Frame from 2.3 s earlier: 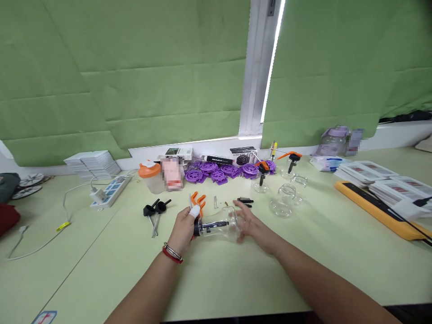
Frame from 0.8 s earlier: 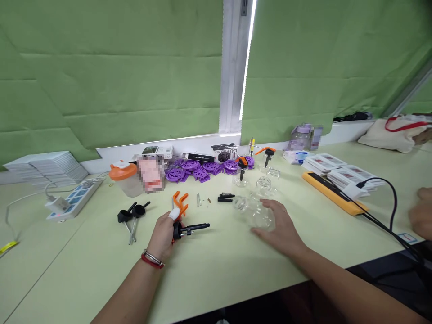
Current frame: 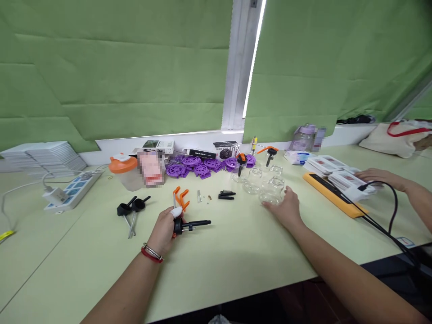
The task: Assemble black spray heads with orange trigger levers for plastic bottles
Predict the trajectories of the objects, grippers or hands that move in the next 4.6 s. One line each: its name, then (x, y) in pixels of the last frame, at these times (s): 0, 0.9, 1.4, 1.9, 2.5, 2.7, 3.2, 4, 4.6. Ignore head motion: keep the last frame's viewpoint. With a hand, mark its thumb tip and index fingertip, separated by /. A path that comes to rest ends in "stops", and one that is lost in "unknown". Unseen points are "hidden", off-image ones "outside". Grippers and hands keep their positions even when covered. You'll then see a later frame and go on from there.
black spray head with metal nozzle: (178, 226) (199, 215) (196, 212) stops
orange trigger lever: (185, 206) (202, 234) (201, 232) stops
black pump tube: (200, 223) (214, 214) (209, 213) (207, 212) stops
left hand: (183, 208)/(183, 216) (200, 224)/(195, 202) (202, 217)/(202, 212) (202, 214)/(203, 213) (201, 213)/(202, 213) stops
right hand: (264, 200)/(285, 186) (218, 215)/(220, 224) (212, 214)/(210, 207) stops

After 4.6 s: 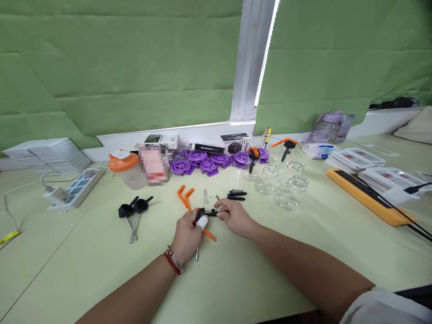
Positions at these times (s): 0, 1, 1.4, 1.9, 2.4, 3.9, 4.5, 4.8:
black spray head with metal nozzle: (200, 213) (199, 213) (197, 214) (196, 215) hidden (186, 211) stops
black pump tube: (215, 212) (215, 213) (216, 214) (229, 208) (232, 210) (237, 207) stops
left hand: (207, 217)/(207, 219) (206, 217)/(207, 217) (204, 216)/(204, 216) (202, 217)/(197, 215) (210, 217)/(208, 204) (226, 191)/(226, 195) (231, 187)/(230, 194) (230, 188)/(231, 193)
right hand: (219, 215)/(215, 211) (220, 215)/(217, 212) (221, 215)/(219, 214) (232, 208)/(233, 209) (234, 210)/(235, 211) (244, 192)/(236, 193) stops

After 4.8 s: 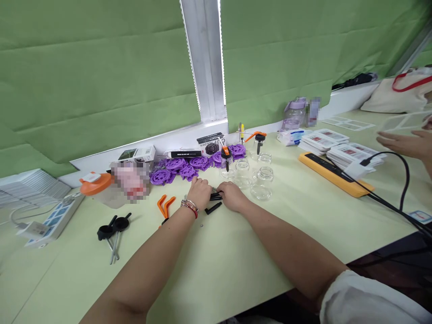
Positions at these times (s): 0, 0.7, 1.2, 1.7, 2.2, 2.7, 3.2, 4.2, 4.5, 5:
black spray head with metal nozzle: (165, 222) hidden hidden (167, 228) (165, 230) (168, 230) (179, 233) (172, 238) (166, 232) (166, 223)
orange trigger lever: hidden hidden (180, 238) (177, 238) (178, 237) (183, 240) (179, 250) (182, 227) (174, 222) (163, 224)
left hand: (206, 191)/(209, 196) (206, 191)/(210, 192) (196, 193)/(207, 187) (158, 224)/(163, 219) (162, 229)/(162, 232) (173, 233)/(169, 232) (182, 239)/(179, 229) (164, 245)/(176, 233) (165, 237)/(168, 230) (167, 232)/(168, 222)
right hand: (222, 193)/(216, 194) (223, 192)/(217, 192) (221, 192)/(215, 192) (205, 231)/(211, 233) (202, 213)/(199, 214) (192, 217)/(189, 217) (194, 229)/(194, 235) (182, 201)/(182, 203) (183, 214)/(184, 216) (174, 229)/(179, 235)

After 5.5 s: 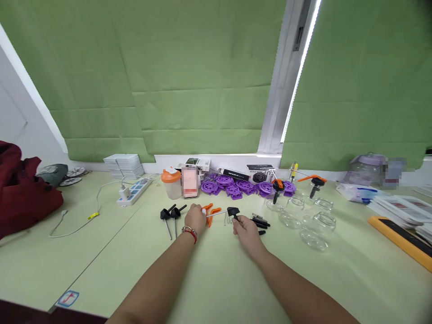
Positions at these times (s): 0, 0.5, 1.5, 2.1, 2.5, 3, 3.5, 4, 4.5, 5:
black spray head with metal nozzle: (233, 212) (232, 212) (152, 209) (156, 212) stops
clear plastic bottle: (273, 204) (273, 204) (273, 204) (274, 203) (271, 188) (224, 266) (205, 294) (208, 288) (207, 283) (208, 284)
black spray head with orange trigger and tube: (278, 185) (278, 185) (278, 185) (277, 183) (281, 171) (224, 235) (211, 244) (211, 235) stops
left hand: (203, 210)/(203, 212) (207, 208)/(209, 208) (154, 220)/(151, 222) (153, 221)/(154, 220) (157, 211)/(154, 208) (236, 250)/(233, 216) (212, 242)/(229, 244) (210, 226)/(229, 237) stops
right hand: (233, 219)/(234, 227) (233, 219)/(234, 227) (245, 206)/(241, 201) (274, 186)/(280, 184) (273, 174)/(282, 165) (225, 251)/(219, 225) (241, 214)/(246, 232) (238, 222)/(242, 237) (239, 224)/(239, 229) (238, 223)/(239, 233)

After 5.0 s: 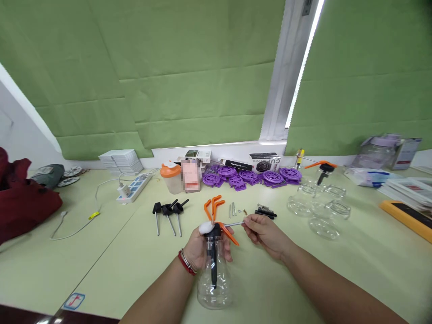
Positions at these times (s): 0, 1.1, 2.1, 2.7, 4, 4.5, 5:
clear plastic bottle: (215, 281) (214, 269) (216, 264) (236, 248) (248, 243) (250, 248) (300, 230)
black spray head with orange trigger and tube: (215, 230) (212, 224) (210, 220) (210, 221) (222, 232) (226, 234) (214, 227)
left hand: (212, 221)/(232, 232) (207, 214)/(225, 221) (205, 212)/(219, 219) (204, 214)/(216, 211) (221, 218)/(219, 229) (225, 223)/(222, 233) (212, 214)/(213, 224)
right hand: (244, 217)/(245, 226) (259, 204)/(260, 202) (262, 224)/(260, 223) (249, 227)/(243, 235) (257, 230)/(245, 224) (255, 245)/(248, 227) (295, 244)/(305, 222)

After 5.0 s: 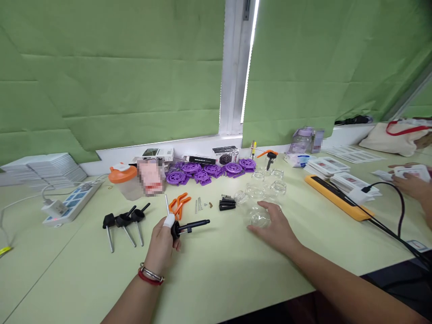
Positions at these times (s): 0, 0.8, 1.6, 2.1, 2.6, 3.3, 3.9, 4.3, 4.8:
clear plastic bottle: (254, 212) (261, 202) stops
black spray head with orange trigger and tube: (175, 229) (180, 232) (198, 219) (196, 220) (197, 220) (197, 219) stops
left hand: (175, 216)/(177, 226) (178, 219)/(182, 227) (202, 230)/(196, 208) (202, 223)/(201, 219) (202, 221)/(202, 223) (204, 220)/(202, 223) (203, 220)/(202, 222) stops
right hand: (251, 225)/(258, 204) (264, 212)/(277, 193) (220, 216)/(216, 223) (216, 219)/(213, 218) (214, 218)/(208, 215) (216, 218)/(210, 215) stops

